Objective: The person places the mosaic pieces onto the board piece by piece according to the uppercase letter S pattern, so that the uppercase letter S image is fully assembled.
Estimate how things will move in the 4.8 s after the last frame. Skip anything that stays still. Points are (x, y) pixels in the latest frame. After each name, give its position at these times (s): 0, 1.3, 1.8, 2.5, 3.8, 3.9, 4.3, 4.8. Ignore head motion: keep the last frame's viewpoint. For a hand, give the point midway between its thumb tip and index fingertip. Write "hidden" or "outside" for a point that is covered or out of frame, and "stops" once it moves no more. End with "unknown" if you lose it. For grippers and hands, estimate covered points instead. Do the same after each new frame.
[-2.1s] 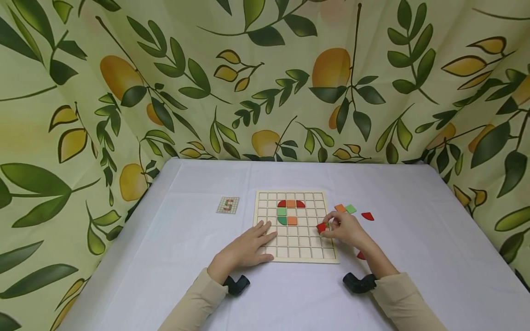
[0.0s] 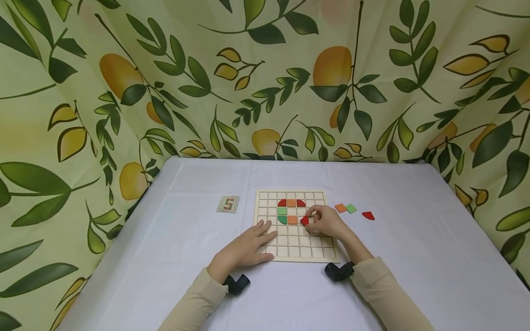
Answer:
right hand: (309, 224) (307, 224) (307, 223) (310, 222) (343, 215) (345, 214) (356, 212) (359, 213)

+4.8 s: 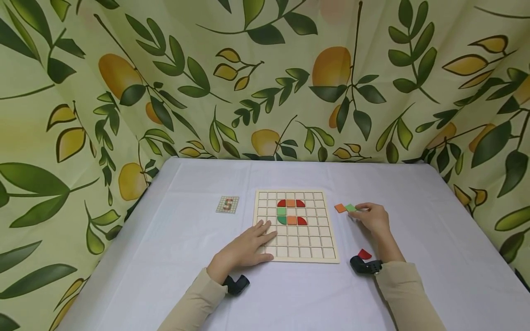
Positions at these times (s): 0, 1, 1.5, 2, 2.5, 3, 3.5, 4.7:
light green square tile: (350, 208) (351, 208) (348, 208) (339, 210) (332, 215) (320, 220) (314, 224) (304, 230)
right hand: (359, 213) (359, 213) (356, 213) (346, 215) (339, 218) (327, 224) (321, 228) (310, 234)

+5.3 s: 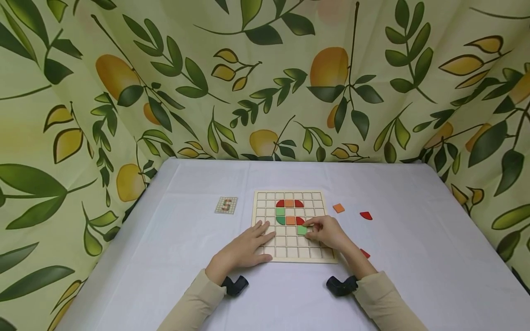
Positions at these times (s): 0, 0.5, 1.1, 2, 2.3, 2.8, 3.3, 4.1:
right hand: (307, 233) (307, 233) (307, 232) (310, 231) (309, 230) (315, 230) (327, 230) (344, 240)

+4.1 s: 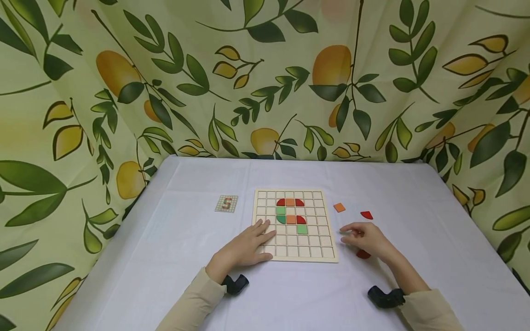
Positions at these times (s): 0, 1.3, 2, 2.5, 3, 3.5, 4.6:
red quarter-circle tile: (363, 255) (363, 255) (362, 253) (362, 253) (361, 253) (360, 251) (347, 249)
right hand: (345, 239) (364, 255) (365, 257) (366, 257) (366, 258) (363, 256) (350, 253)

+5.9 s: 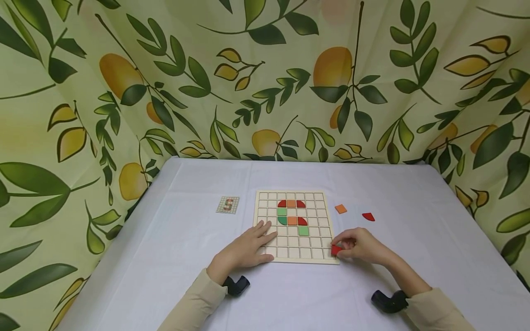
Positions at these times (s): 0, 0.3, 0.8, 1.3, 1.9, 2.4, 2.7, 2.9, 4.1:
red quarter-circle tile: (335, 250) (333, 249) (328, 249) (323, 249) (316, 248) (311, 246) (308, 244) (307, 243) (304, 241)
right hand: (338, 254) (335, 253) (330, 252) (325, 252) (317, 251) (312, 249) (310, 247) (309, 247) (305, 245)

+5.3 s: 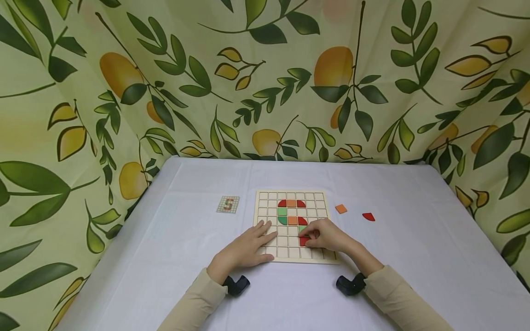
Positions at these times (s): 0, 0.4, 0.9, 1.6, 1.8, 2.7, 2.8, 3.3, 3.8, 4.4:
right hand: (305, 244) (307, 243) (317, 235) (335, 223) (342, 219) (349, 210) stops

